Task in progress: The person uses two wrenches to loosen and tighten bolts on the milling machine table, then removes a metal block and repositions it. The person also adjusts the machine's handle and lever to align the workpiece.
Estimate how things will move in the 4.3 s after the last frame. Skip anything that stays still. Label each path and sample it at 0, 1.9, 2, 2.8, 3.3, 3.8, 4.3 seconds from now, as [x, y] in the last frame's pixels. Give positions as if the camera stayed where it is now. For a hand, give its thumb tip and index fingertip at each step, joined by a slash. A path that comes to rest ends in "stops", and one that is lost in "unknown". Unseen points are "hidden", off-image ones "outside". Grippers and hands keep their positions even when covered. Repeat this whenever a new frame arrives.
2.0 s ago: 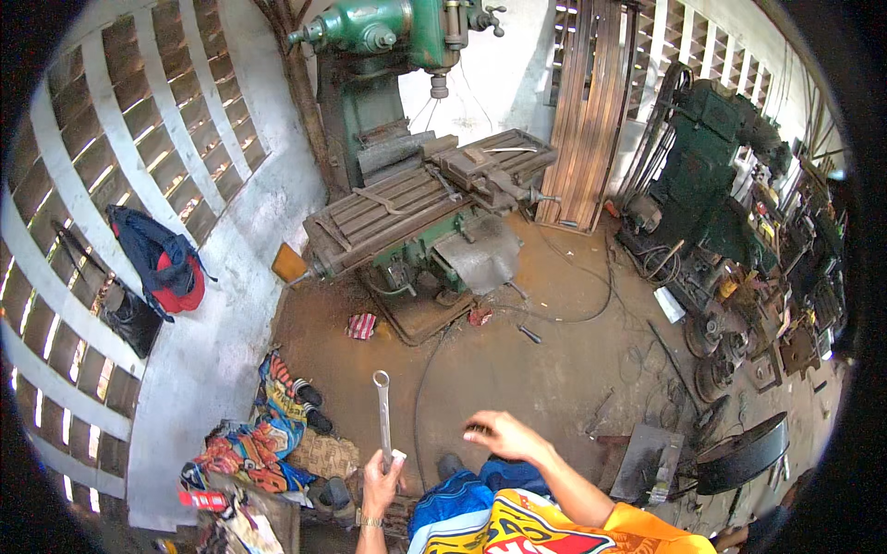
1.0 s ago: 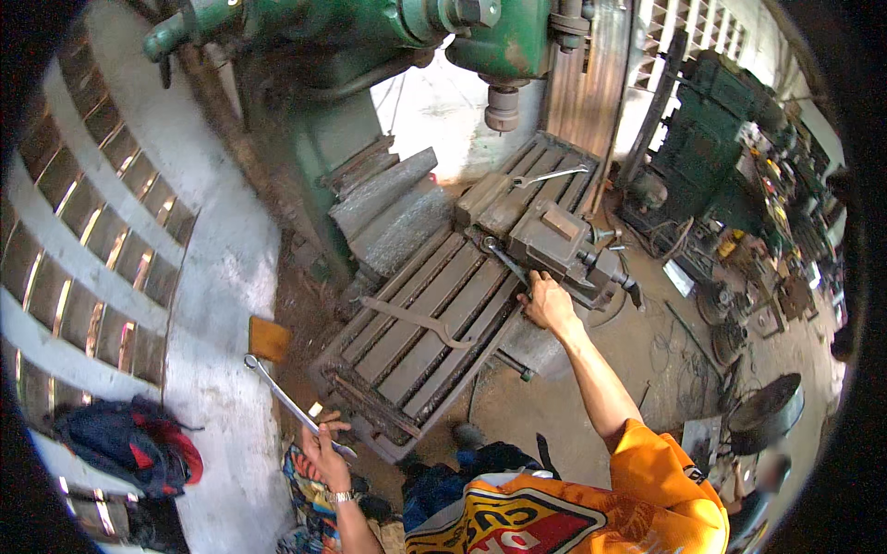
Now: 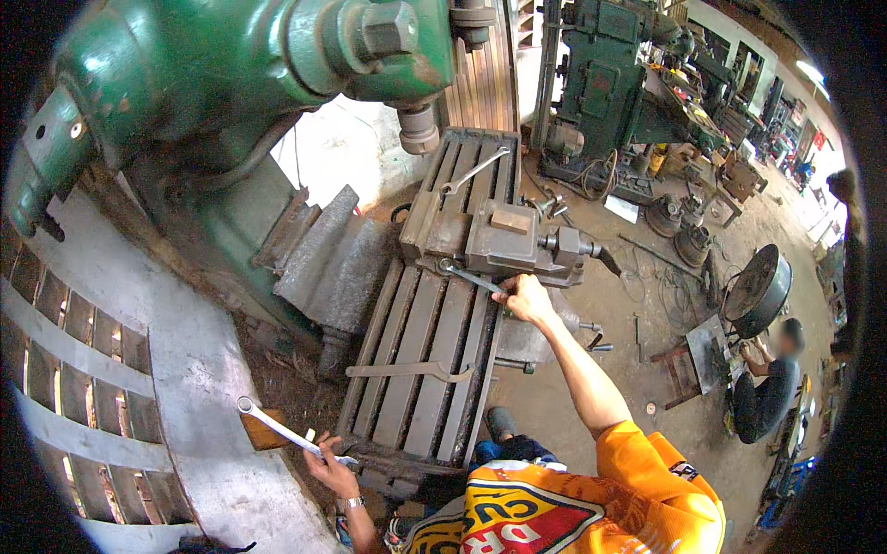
right hand: [492, 299]/[503, 292] [491, 300]/[513, 299] [490, 301]/[513, 301] [482, 316]/[494, 327] [503, 292]/[513, 306] [534, 279]/[534, 289] [519, 314]/[517, 324]

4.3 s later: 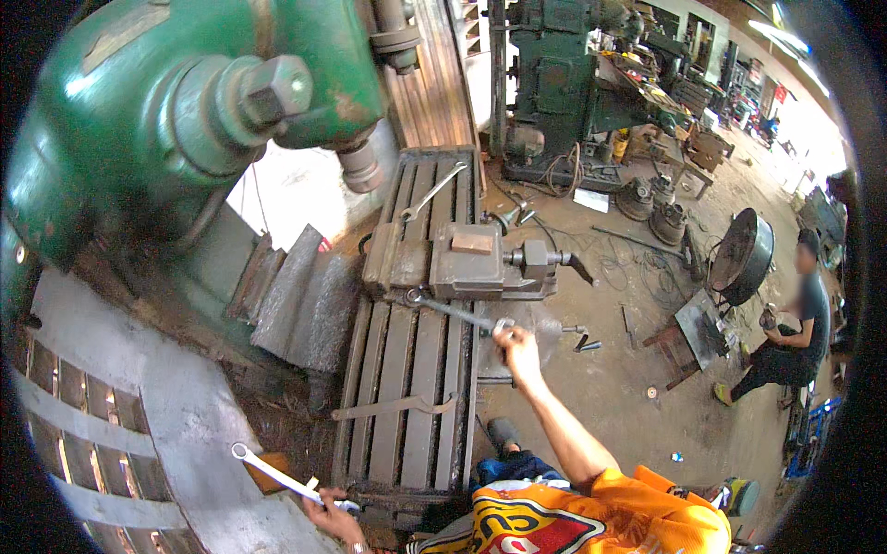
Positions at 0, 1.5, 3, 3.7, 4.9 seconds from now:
long silver combination wrench: [288, 481] [460, 396] [475, 381] [461, 375] [394, 475]
silver combination wrench: [460, 314] [450, 327] [450, 327] [450, 328] [418, 349]
left hand: [321, 489]/[317, 485] [452, 434]/[453, 419] [446, 396]/[446, 390] [434, 390]/[433, 384] [368, 511]/[361, 503]
right hand: [496, 333]/[496, 344] [519, 362]/[508, 375] [532, 321]/[529, 341] [526, 314]/[524, 336] [412, 374]/[413, 380]

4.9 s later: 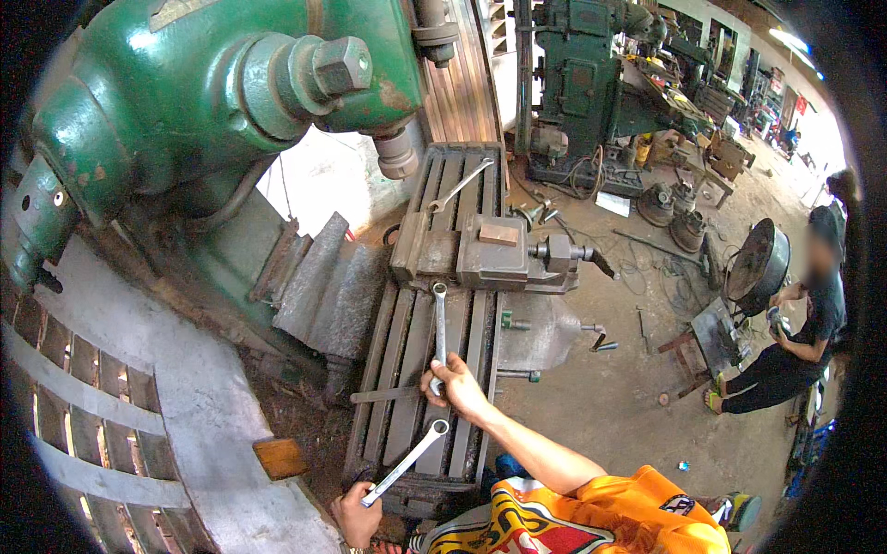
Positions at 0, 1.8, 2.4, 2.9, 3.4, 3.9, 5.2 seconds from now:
long silver combination wrench: [407, 461] [390, 451] [365, 444] [380, 441] [385, 427] [431, 371] [396, 426]
silver combination wrench: [441, 337] [435, 331] [441, 329] [482, 305] [461, 333] [533, 394] [454, 319]
left hand: [379, 497]/[372, 489] [365, 488]/[358, 479] [347, 482]/[343, 473] [354, 476]/[350, 467] [363, 469]/[357, 457] [397, 389]/[403, 375] [381, 466]/[364, 447]
right hand: [434, 361]/[434, 367] [433, 353]/[428, 355] [433, 350]/[427, 351] [503, 316]/[500, 324] [493, 350]/[488, 351] [551, 429]/[544, 423] [461, 342]/[461, 322]

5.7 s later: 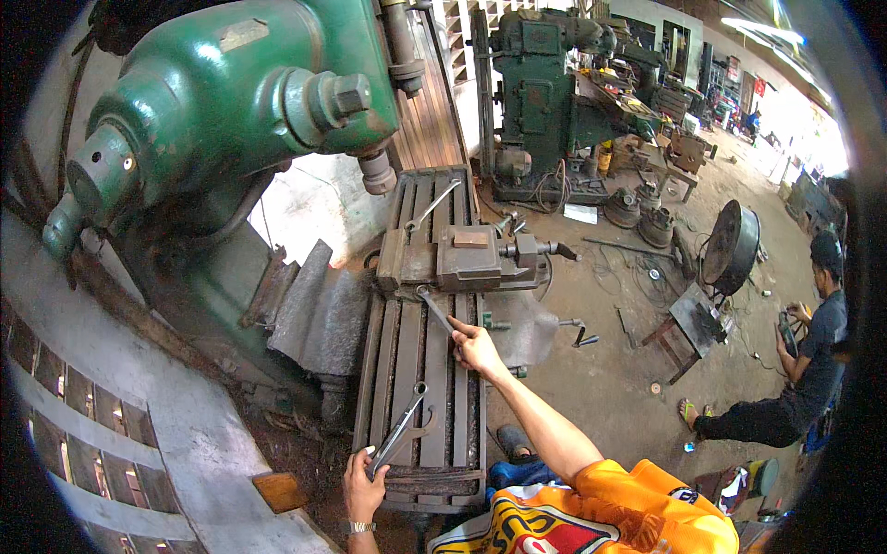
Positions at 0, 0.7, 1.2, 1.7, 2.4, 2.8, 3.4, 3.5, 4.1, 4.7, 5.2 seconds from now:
silver combination wrench: [442, 317] [434, 313] [434, 311] [430, 312] [432, 310] [435, 315] [430, 323] [438, 320] [451, 302] [448, 303] [444, 309]
right hand: [454, 334]/[449, 321] [458, 340]/[449, 307] [457, 338]/[451, 306] [456, 340]/[450, 306] [453, 337]/[448, 305] [444, 334]/[442, 305] [432, 331]/[435, 306] [441, 327]/[439, 304] [465, 310]/[459, 299] [462, 313]/[459, 304] [462, 317]/[460, 309]

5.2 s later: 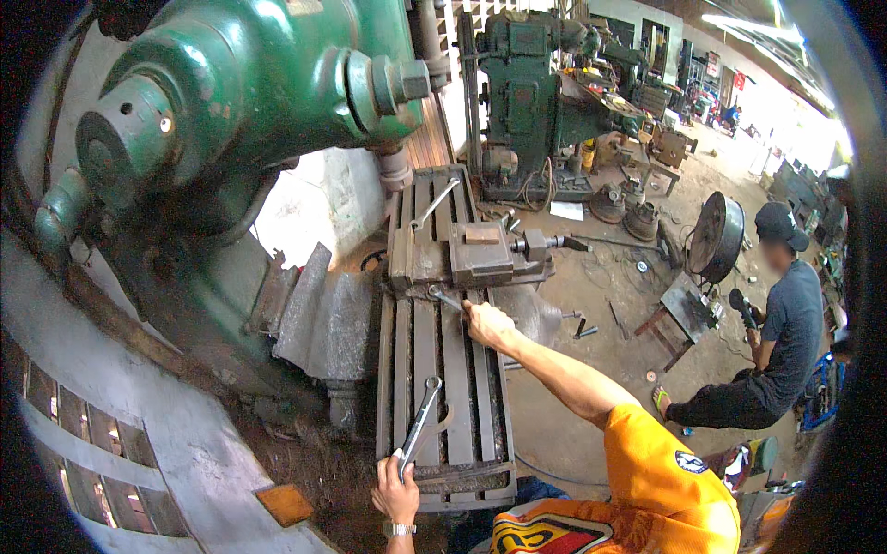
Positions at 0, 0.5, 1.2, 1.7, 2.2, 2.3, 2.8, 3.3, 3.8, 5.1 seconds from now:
silver combination wrench: [459, 306] [459, 303] [453, 312] [448, 313] [444, 313] [444, 312] [454, 317] [467, 325] stops
right hand: [473, 313]/[470, 305] [475, 314]/[472, 309] [461, 323]/[460, 317] [452, 333]/[449, 308] [448, 340]/[437, 307] [448, 338]/[438, 308] [459, 348]/[450, 317] [562, 433]/[563, 424] [569, 517]/[565, 516] [563, 514]/[560, 515]

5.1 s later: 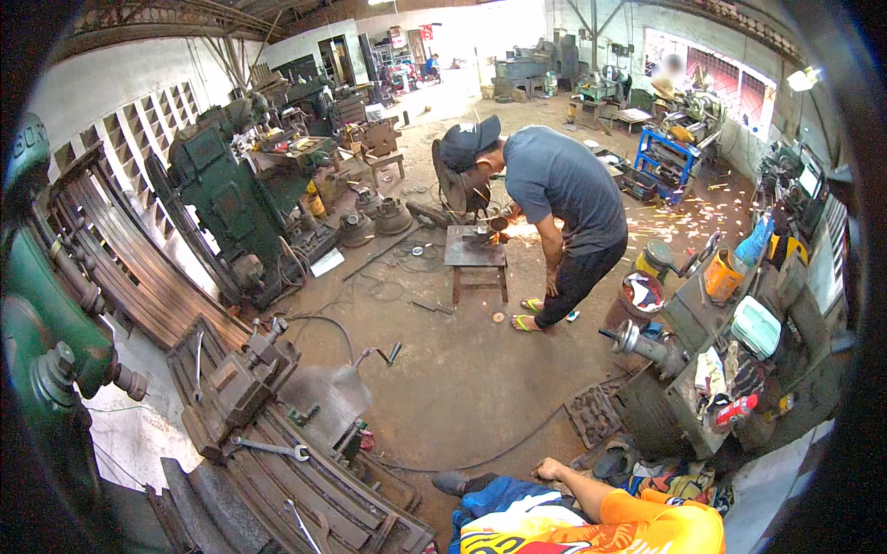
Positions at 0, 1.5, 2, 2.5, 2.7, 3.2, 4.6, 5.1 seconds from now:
long silver combination wrench: [305, 530] [301, 523] [301, 525] [302, 527] [303, 528] [316, 540] [323, 541] [323, 540]
silver combination wrench: [270, 447] [270, 447] [270, 447] [270, 447] [270, 447] [270, 447] [261, 426] [256, 433]
right hand: [532, 475]/[532, 478] [537, 468]/[535, 470] [533, 470]/[530, 471] [536, 473]/[535, 471] [534, 474]/[535, 472] [406, 454]/[402, 447] [293, 420]/[273, 412] [280, 431]/[263, 425]

